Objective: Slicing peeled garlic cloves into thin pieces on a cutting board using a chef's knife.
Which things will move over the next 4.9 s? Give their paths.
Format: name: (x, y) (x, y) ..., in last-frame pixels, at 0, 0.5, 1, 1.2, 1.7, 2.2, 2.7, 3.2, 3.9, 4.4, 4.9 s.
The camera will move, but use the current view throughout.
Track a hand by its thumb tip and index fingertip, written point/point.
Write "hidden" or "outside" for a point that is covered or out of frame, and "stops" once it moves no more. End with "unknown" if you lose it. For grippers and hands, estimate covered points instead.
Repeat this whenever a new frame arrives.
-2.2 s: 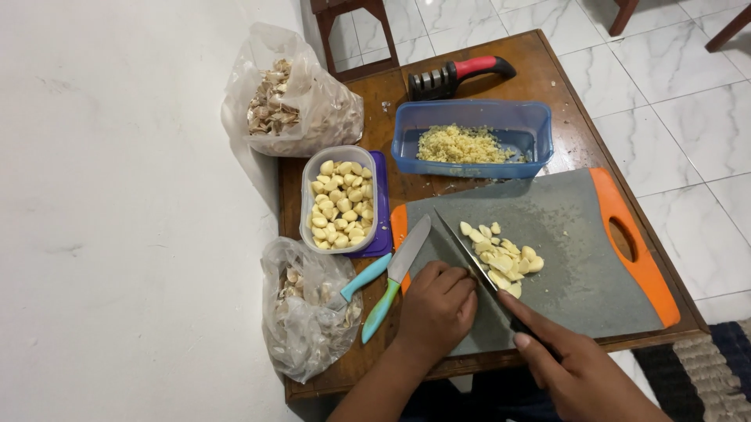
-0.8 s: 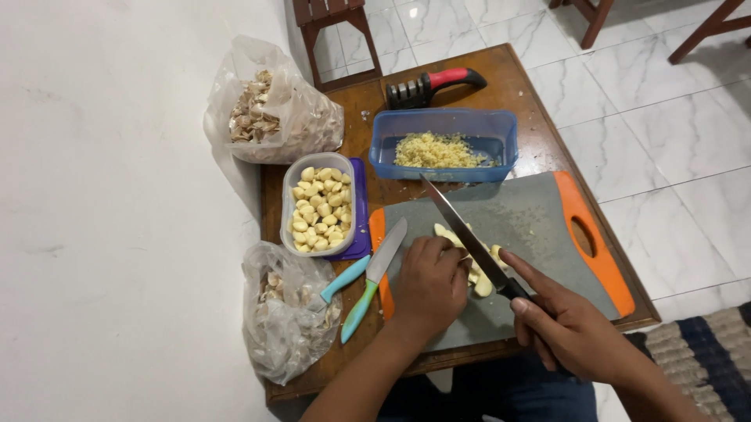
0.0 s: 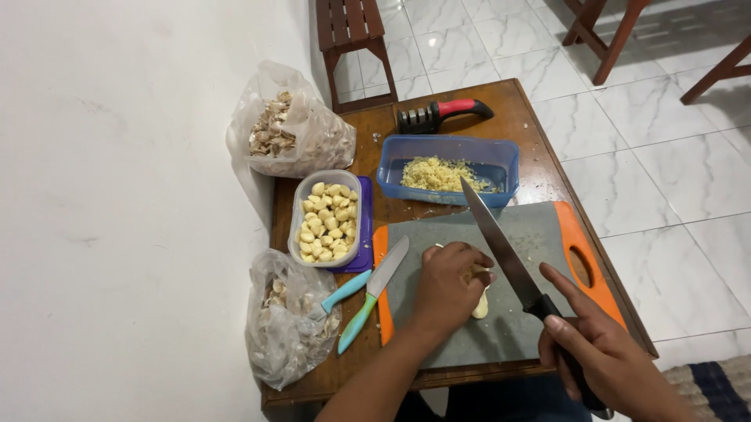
black-handled chef's knife: (522, 282) (487, 327) (498, 312) (488, 312) (468, 301) (467, 298) (468, 297) (457, 285) (475, 300) (468, 300) (466, 302)
peeled garlic clove: hidden (409, 281) (447, 289) (447, 288) (451, 287) (451, 285) (450, 287) hidden hidden hidden hidden
left hand: (490, 276)/(490, 269) (412, 284)/(412, 275) (465, 303)/(449, 286) (436, 296)/(446, 285) (446, 297)/(452, 295) (444, 298)/(443, 301) (442, 298)/(447, 298) (442, 296)/(451, 291) (454, 293)/(455, 293) (447, 301)/(446, 306) (441, 300)/(445, 301)
right hand: (550, 318)/(541, 263) (521, 354)/(492, 319) (525, 344)/(507, 305) (513, 351)/(494, 304) (490, 350)/(473, 304) (489, 351)/(473, 305) (490, 349)/(472, 304) (471, 326)/(458, 286) (502, 338)/(481, 296) (496, 351)/(475, 305) (492, 353)/(472, 308)

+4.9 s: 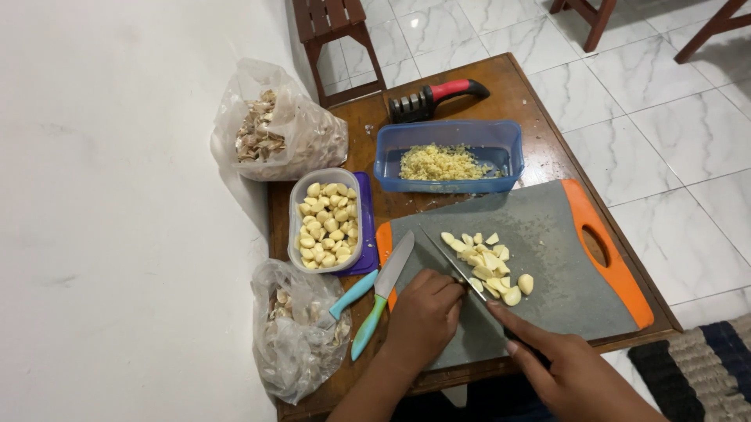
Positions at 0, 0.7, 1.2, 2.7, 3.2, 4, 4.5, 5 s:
black-handled chef's knife: (481, 298) (480, 293) (474, 292) (463, 284) (499, 285) (558, 269) (553, 260) (479, 313)
peeled garlic clove: (526, 284) (526, 284) (526, 284) (526, 284) (526, 284) (526, 284) (473, 297) (416, 311)
pile of garlic slices: (486, 261) (486, 261) (486, 261) (486, 261) (486, 261) (497, 247) (493, 265) (493, 265)
left hand: (455, 297)/(459, 299) (457, 296)/(457, 303) (451, 296)/(455, 301) (454, 299)/(452, 303) (455, 271)/(458, 270) (522, 290)/(523, 257) (533, 321)/(551, 311) (418, 321)/(416, 306)
right hand: (513, 349)/(488, 303) (508, 341)/(485, 295) (505, 340)/(481, 295) (487, 326)/(467, 281) (535, 326)/(508, 285) (601, 307)/(576, 254) (593, 300)/(575, 274) (507, 332)/(493, 319)

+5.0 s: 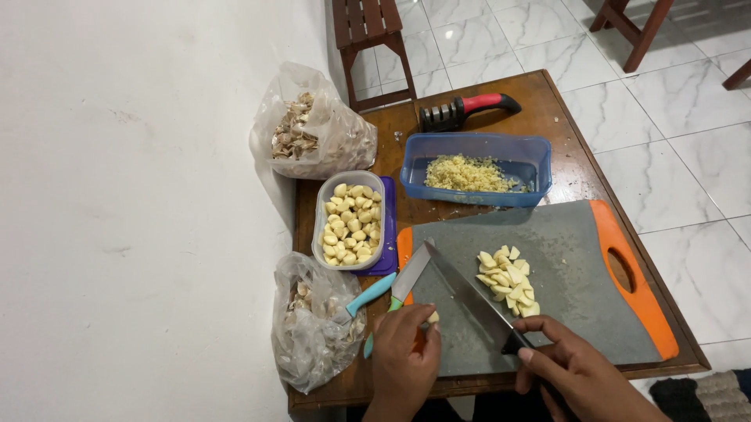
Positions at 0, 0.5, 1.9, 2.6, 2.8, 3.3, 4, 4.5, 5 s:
black-handled chef's knife: (494, 325) (515, 306) (491, 305) (482, 295) (487, 298) (476, 289) (481, 294) (477, 295) (517, 285)
peeled garlic clove: (432, 316) (482, 303) hidden hidden hidden hidden hidden hidden hidden
left hand: (433, 326)/(432, 311) (479, 303)/(481, 293) (472, 306)/(480, 303) (473, 304)/(479, 302) (474, 304)/(477, 302) (469, 304)/(476, 304) (468, 304)/(474, 303) (467, 305)/(472, 306) (466, 294)/(482, 282)
right hand: (521, 347)/(508, 333) (540, 348)/(520, 303) (515, 359)/(499, 313) (503, 340)/(487, 297) (513, 343)/(495, 301) (500, 333)/(482, 291) (506, 340)/(489, 300) (502, 340)/(483, 298) (556, 327)/(533, 269)

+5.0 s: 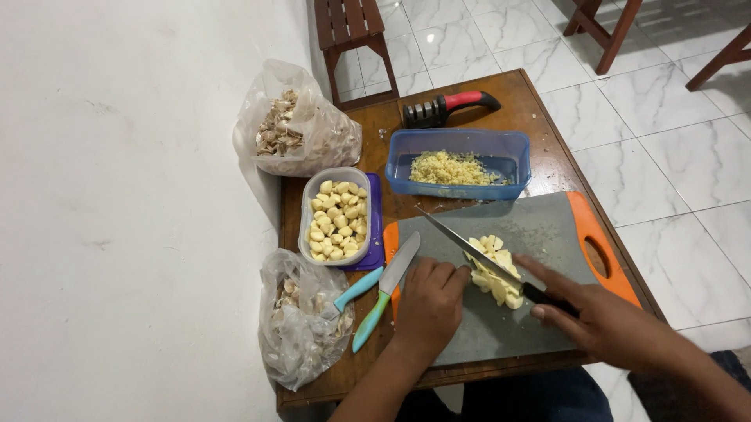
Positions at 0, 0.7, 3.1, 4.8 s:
black-handled chef's knife: (500, 272) (504, 259) (498, 252) (513, 256)
left hand: (451, 283)/(466, 270) (466, 320)/(428, 246) (256, 215)/(295, 232) (472, 323)/(438, 250)
right hand: (537, 310)/(514, 256) (541, 274)/(533, 259) (550, 260)/(576, 269) (546, 259)/(561, 260)

